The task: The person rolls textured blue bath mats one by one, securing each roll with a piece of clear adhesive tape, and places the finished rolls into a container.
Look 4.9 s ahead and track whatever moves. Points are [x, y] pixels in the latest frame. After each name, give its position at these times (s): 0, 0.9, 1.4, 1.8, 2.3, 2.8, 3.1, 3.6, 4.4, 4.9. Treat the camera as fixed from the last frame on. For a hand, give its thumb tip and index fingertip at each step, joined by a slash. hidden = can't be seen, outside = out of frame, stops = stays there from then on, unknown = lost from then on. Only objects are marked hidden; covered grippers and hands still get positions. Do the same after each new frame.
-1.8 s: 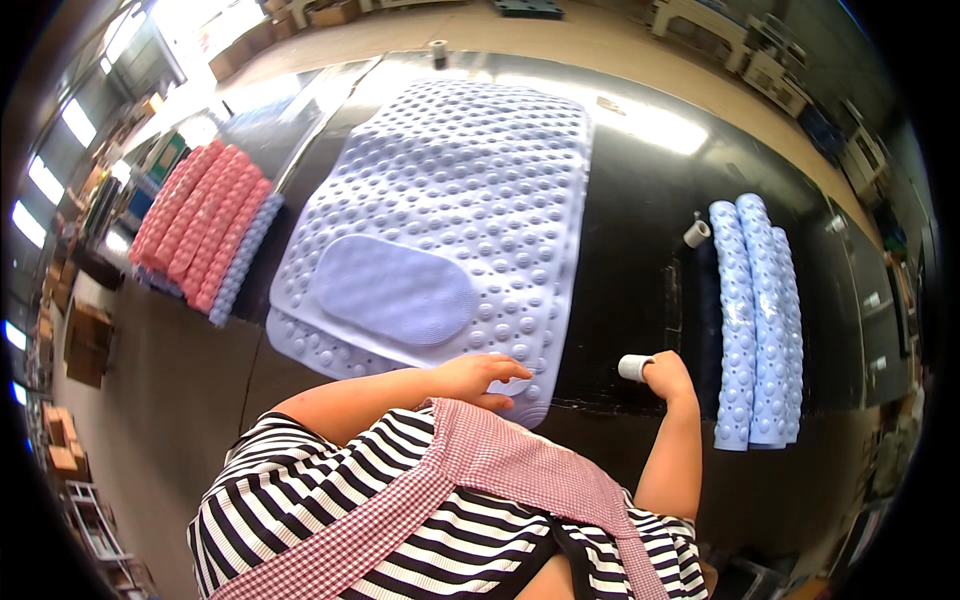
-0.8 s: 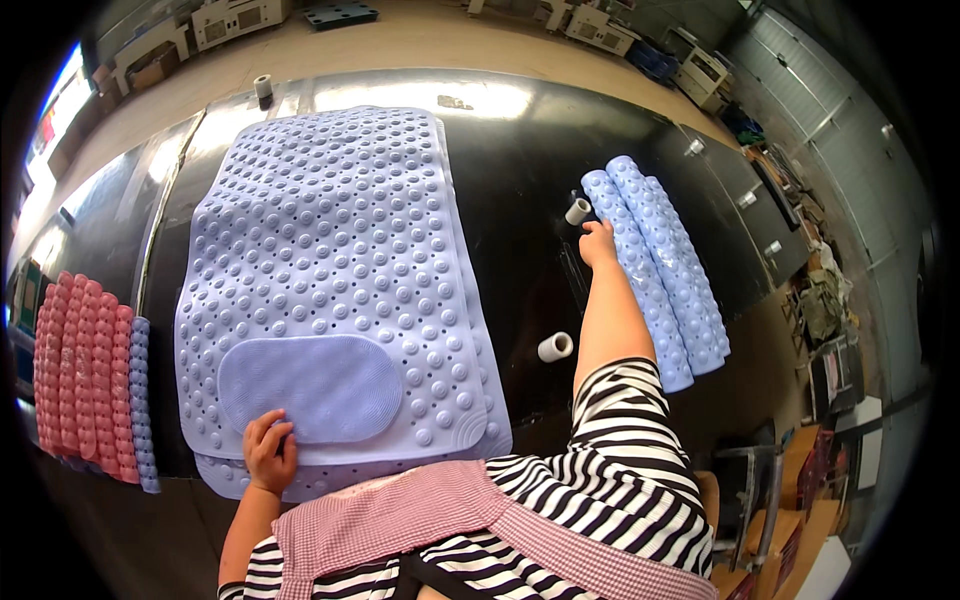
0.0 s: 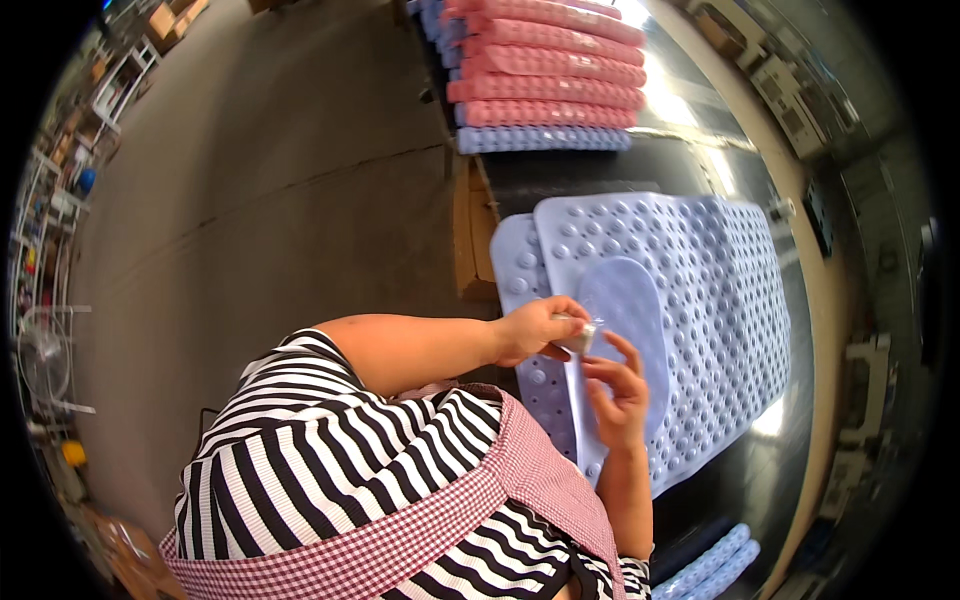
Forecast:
blue textured bath mat: [682, 307] [673, 321] [666, 337] [693, 338] [687, 343] [727, 305] [705, 323] [799, 297] [829, 237] [712, 310]
left hand: [578, 320]/[581, 316] [462, 237]/[468, 233] [548, 198]/[542, 182] [639, 269]/[640, 261] [584, 410]/[611, 341] [628, 483]/[631, 473] [650, 410]/[648, 402] [749, 191]/[769, 203] [853, 70]/[855, 76] [578, 254]/[594, 268]
right hand: [601, 380]/[598, 365] [604, 439]/[611, 433] [587, 478]/[605, 479] [662, 298]/[648, 295] [792, 290]/[786, 281] [795, 249]/[789, 243] [841, 284]/[838, 282] [796, 511]/[801, 497] [896, 449]/[894, 444] [671, 547]/[684, 532]

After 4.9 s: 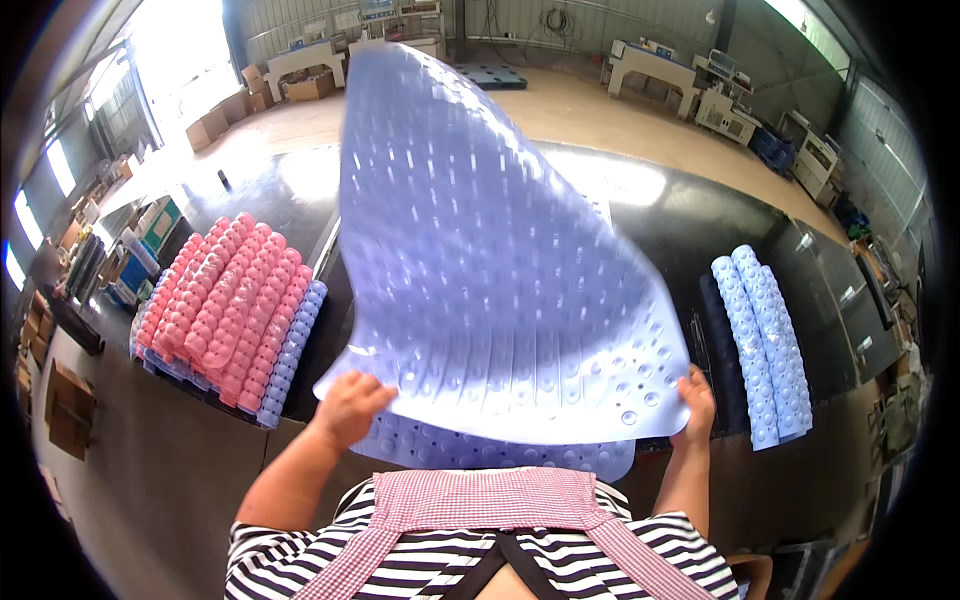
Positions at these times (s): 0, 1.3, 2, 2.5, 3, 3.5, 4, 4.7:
blue textured bath mat: [487, 270] [496, 317] [494, 322] stops
left hand: [373, 400]/[389, 391] [384, 442]/[399, 432] [407, 379]/[390, 381] [427, 417]/[439, 392] [428, 440]/[431, 424] [429, 442]/[413, 428] [438, 420]/[410, 420] [437, 390]/[423, 379]
right hand: [676, 382]/[670, 362] [632, 429]/[633, 414] [558, 441]/[554, 422] [520, 429]/[525, 398] [534, 453]/[539, 430] [542, 455]/[548, 437] [543, 434]/[562, 432] [545, 400]/[568, 394]

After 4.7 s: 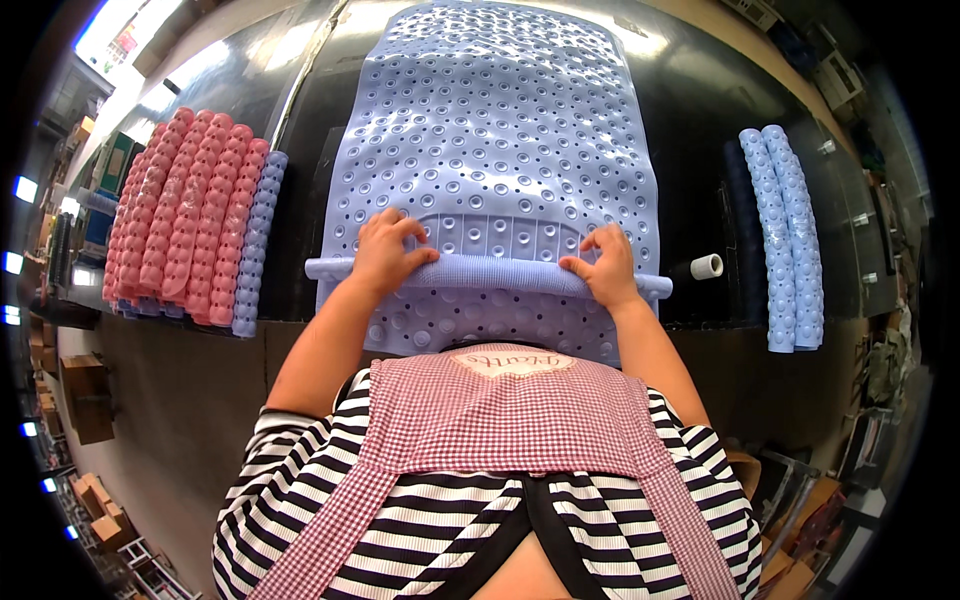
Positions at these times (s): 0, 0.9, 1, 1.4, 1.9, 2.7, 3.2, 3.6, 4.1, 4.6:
blue textured bath mat: [492, 172] [487, 142] [485, 138] [485, 143] [500, 102] [514, 112] [484, 192] [480, 156] [501, 127] [515, 112]
left hand: [431, 254]/[413, 241] [457, 182]/[440, 169] [462, 165]/[446, 157] [471, 253]/[466, 226] [510, 129]/[495, 98] [491, 167]/[485, 117] [515, 304]/[524, 249] [525, 154]/[518, 141] [510, 169]/[512, 110] [488, 140]/[496, 93]
right hand: [562, 263]/[589, 256] [571, 215]/[594, 204] [573, 194]/[594, 187] [570, 241]/[592, 224] [562, 140]/[579, 128] [567, 158]/[575, 129] [558, 283]/[571, 238] [534, 227]/[540, 187] [532, 141]/[548, 110] [536, 152]/[538, 100]

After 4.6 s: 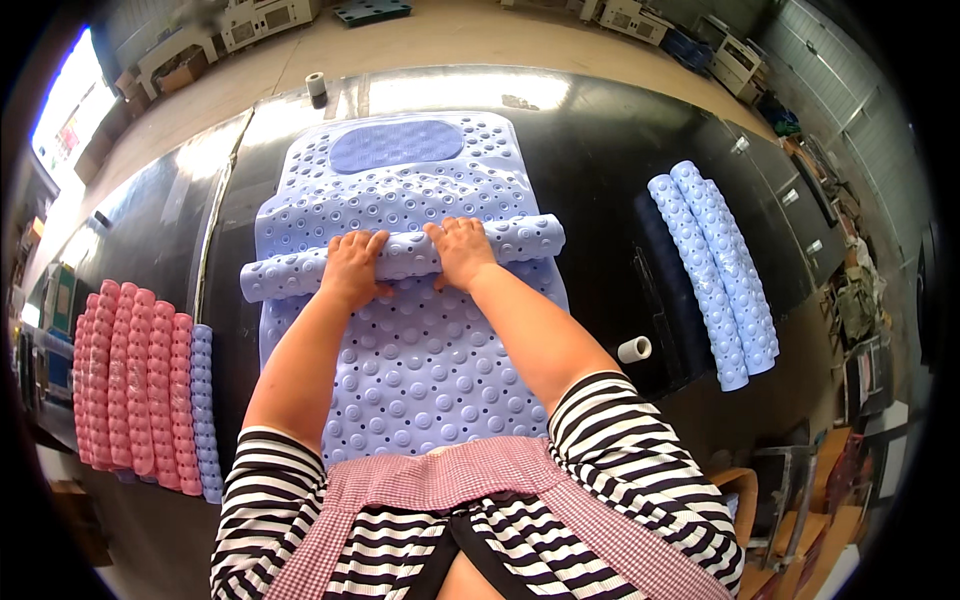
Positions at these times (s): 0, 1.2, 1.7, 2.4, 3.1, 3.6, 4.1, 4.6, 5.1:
roll of clear tape: [634, 349] [634, 349] [634, 349] [634, 349] [634, 349] [634, 349] [634, 349] [632, 351] [448, 401]
blue textured bath mat: [408, 247] [405, 414] [401, 414] [401, 320] [407, 306] [437, 405] [448, 397] [443, 400] [433, 411]
left hand: [388, 284]/[385, 234] [243, 458]/[237, 422] [262, 422]/[248, 409] [410, 349]/[394, 300] [372, 347]/[385, 295] [408, 428]/[425, 400] [411, 444]/[422, 389] [421, 445]/[423, 385] [431, 441]/[421, 382]
right hand: [437, 282]/[430, 227] [610, 385]/[597, 356] [558, 408]/[555, 376] [445, 328]/[455, 297] [453, 312]/[432, 289] [504, 434]/[498, 371] [505, 416]/[523, 363] [643, 342]/[639, 337] [449, 392]/[429, 387]

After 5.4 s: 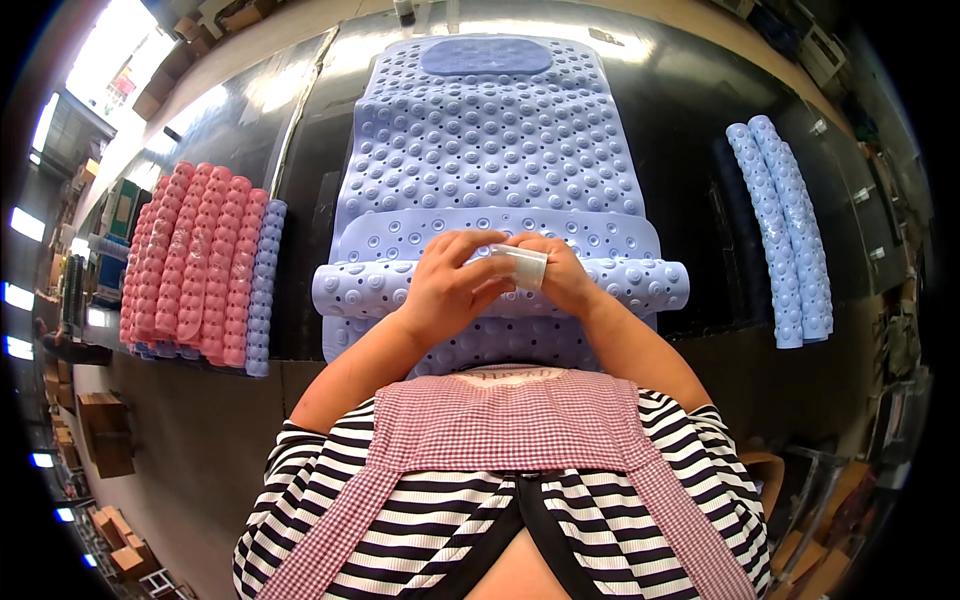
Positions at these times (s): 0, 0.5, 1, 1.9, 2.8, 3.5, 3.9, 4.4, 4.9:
roll of clear tape: [519, 265] [504, 361] [503, 243] [499, 123] [514, 255] [498, 178] [475, 88] [538, 235] [672, 262]
blue textured bath mat: [502, 292] [498, 300] [499, 268] [487, 151] [487, 219] [474, 153] [473, 123] [474, 117] [524, 161]
left hand: [506, 287]/[508, 256] [493, 250]/[484, 245] [458, 251]/[457, 230] [470, 147]/[472, 133] [475, 246]/[464, 210] [465, 216]/[466, 169] [465, 157]/[452, 102] [460, 142]/[450, 106] [540, 163]/[524, 166]
right hand: [511, 262]/[499, 266] [491, 343]/[525, 248] [495, 240]/[497, 203] [496, 127]/[487, 128] [507, 259]/[495, 227] [491, 179]/[480, 166] [474, 90]/[466, 90] [536, 226]/[523, 220] [684, 262]/[698, 255]

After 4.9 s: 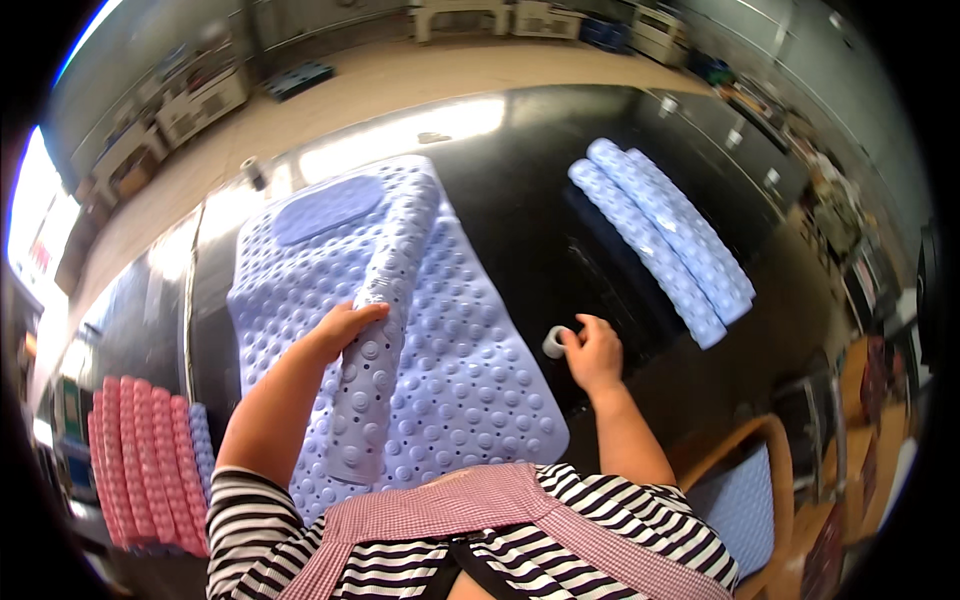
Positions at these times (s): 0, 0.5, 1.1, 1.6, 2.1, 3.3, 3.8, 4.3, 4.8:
blue textured bath mat: [381, 315] [619, 251] [701, 219] stops
blue textured bath mat: [420, 322] [420, 322] [420, 322] [367, 353] [375, 363] [356, 345] [90, 207] [195, 310] [337, 304]
left hand: [393, 313]/[386, 315] [625, 274]/[612, 254] [426, 422]/[424, 402] [292, 516]/[269, 518] [286, 517]/[265, 516] [267, 498]/[278, 486] unknown
right hand: [567, 338]/[579, 323] [636, 415]/[639, 368] [745, 283]/[746, 254] [703, 276]/[703, 261] [546, 410]/[553, 372] [523, 297]/[487, 303] unknown

